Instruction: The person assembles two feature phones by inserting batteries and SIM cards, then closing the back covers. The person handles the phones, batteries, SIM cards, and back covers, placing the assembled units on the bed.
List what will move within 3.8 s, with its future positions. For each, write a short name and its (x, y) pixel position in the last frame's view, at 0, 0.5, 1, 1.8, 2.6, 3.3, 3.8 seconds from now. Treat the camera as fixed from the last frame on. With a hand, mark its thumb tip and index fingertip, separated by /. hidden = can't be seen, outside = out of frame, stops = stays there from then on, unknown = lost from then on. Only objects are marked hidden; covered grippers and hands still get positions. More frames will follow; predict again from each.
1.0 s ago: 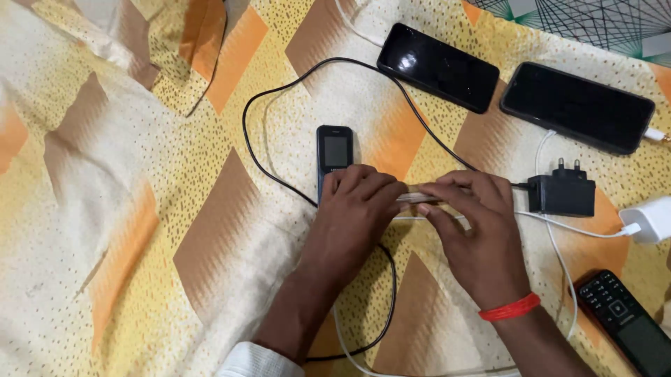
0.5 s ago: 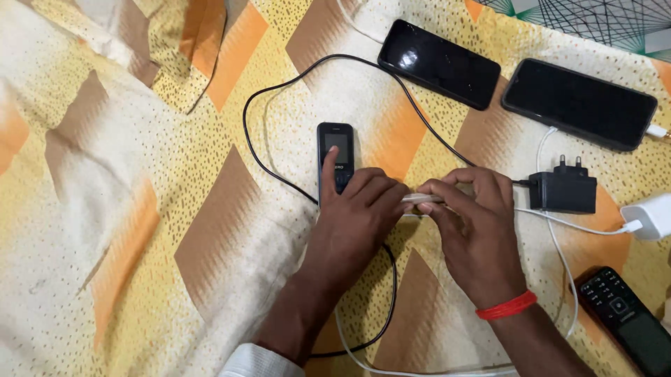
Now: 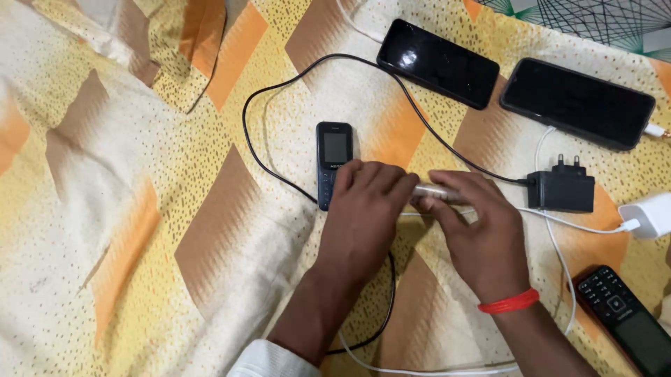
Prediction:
pale gold feature phone: (424, 193) (427, 190) (433, 171) (427, 176) (420, 193) (414, 193) (414, 196)
left hand: (397, 205)/(412, 181) (401, 201)/(417, 177) (419, 187)/(424, 157) (404, 180)/(405, 150) (387, 201)/(404, 178) (395, 207)/(408, 186) (399, 213)/(407, 183)
right hand: (428, 206)/(434, 175) (435, 193)/(438, 181) (436, 190)/(446, 155) (432, 195)/(437, 170) (430, 203)/(432, 187) (428, 199)/(422, 186) (426, 201)/(419, 188)

